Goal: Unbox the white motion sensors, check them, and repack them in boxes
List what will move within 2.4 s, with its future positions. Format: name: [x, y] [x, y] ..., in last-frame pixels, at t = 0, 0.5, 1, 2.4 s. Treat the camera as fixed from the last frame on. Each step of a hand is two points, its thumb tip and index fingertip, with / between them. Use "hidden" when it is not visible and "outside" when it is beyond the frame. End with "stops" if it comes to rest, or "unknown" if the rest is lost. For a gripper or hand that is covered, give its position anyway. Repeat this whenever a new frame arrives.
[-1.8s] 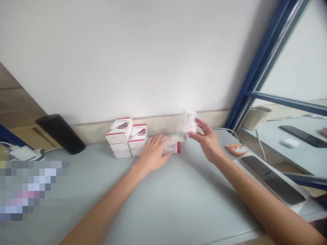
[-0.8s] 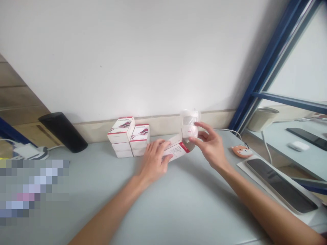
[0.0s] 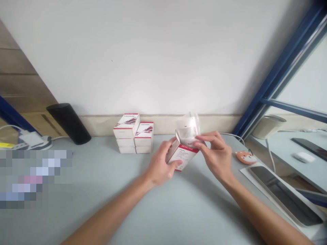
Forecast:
white motion sensor in plastic bag: [188, 131] [183, 137] [183, 139] hidden
left hand: [179, 160]/[176, 139] [185, 165]/[182, 144] [184, 164]/[179, 142] [178, 154]/[182, 147]
right hand: [196, 142]/[197, 140] [192, 147]/[193, 149] [197, 147]/[192, 140] [190, 146]/[188, 139]

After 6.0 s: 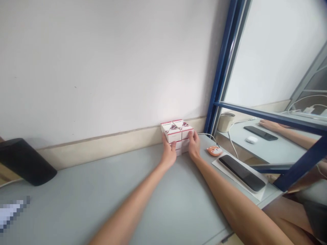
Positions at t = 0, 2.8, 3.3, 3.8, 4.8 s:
left hand: [174, 140]/[164, 132] [176, 139]/[165, 131] [179, 150]/[164, 132] [178, 145]/[165, 133] [172, 136]/[164, 127]
right hand: [191, 132]/[186, 130] [185, 136]/[187, 128] [186, 135]/[186, 130] [189, 133]/[186, 129] [189, 132]/[186, 129]

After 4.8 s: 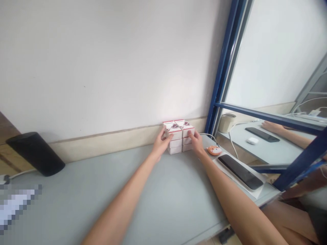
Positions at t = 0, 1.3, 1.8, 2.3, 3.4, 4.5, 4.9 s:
white and red sensor box: [173, 129] [135, 160] [134, 169] [132, 168] [124, 171] [118, 160] [117, 165]
left hand: [173, 134]/[165, 126] [119, 161]/[129, 162] [139, 179]/[139, 159] [134, 178]/[136, 170] [129, 176]/[137, 159] [114, 170]/[118, 151] [125, 172]/[130, 161]
right hand: [189, 131]/[186, 128] [145, 160]/[150, 155] [142, 167]/[142, 161] [148, 160]/[148, 147] [142, 170]/[139, 167] [160, 145]/[160, 149] [156, 148]/[157, 151]

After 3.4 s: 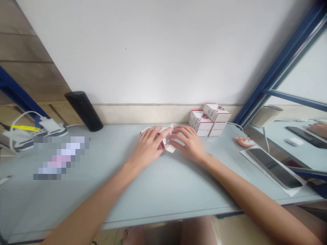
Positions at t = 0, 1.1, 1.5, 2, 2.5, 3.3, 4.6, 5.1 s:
white and red sensor box: [156, 138] [149, 128] [152, 131] stops
white motion sensor: hidden [179, 133] [177, 135] [173, 140] [180, 138] [180, 152] [169, 146] [169, 147]
clear plastic bag: hidden [182, 130] [180, 133] [175, 135] [182, 133] [200, 126] [176, 126] [176, 126]
left hand: [160, 144]/[170, 130] [145, 136]/[150, 120] [159, 139]/[162, 131] [173, 144]/[173, 138] [174, 152]/[172, 139] [182, 162]/[179, 146] [174, 151]/[163, 144] [163, 142]/[173, 138]
right hand: [172, 141]/[170, 138] [193, 122]/[190, 126] [189, 123]/[187, 128] [179, 132]/[178, 126] [187, 127]/[190, 126] [214, 114]/[217, 115] [182, 134]/[180, 128] [178, 133]/[175, 142]

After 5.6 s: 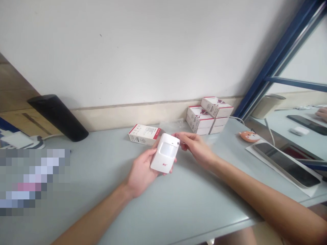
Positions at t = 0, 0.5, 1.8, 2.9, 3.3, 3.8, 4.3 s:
white motion sensor: [166, 154] [169, 163] [173, 166] [166, 157] [165, 157] [162, 154] [159, 150]
clear plastic bag: [173, 127] [173, 127] [173, 127] [173, 127] [171, 129] [172, 131] [181, 127]
left hand: [157, 149]/[172, 150] [164, 152]/[176, 144] [165, 159]/[175, 145] [163, 146]/[170, 143] [162, 146]/[168, 144] [158, 143]/[168, 147] [155, 141]/[165, 142]
right hand: [177, 134]/[173, 141] [233, 95]/[226, 101] [224, 104]/[231, 97] [183, 141]/[177, 129] [178, 142]/[174, 131] [180, 138]/[179, 129] [183, 134]/[183, 126]

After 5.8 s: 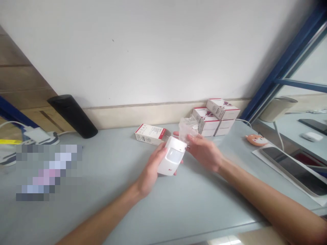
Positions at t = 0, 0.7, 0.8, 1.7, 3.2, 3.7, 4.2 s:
white motion sensor: [172, 157] [172, 157] [173, 157] [171, 154] [169, 153] [169, 153] [168, 148]
clear plastic bag: [188, 128] [189, 130] [188, 130] [183, 129] [178, 132] stops
left hand: [167, 148]/[176, 146] [167, 148]/[178, 149] [167, 147]/[178, 150] [166, 145]/[173, 142] [165, 145]/[172, 140] [166, 146]/[174, 143] [166, 148]/[166, 137]
right hand: [186, 134]/[178, 135] [188, 131]/[181, 132] [189, 131]/[180, 132] [188, 131]/[181, 131] [183, 138]/[180, 137] [185, 137]/[184, 137] [186, 136]/[187, 134]

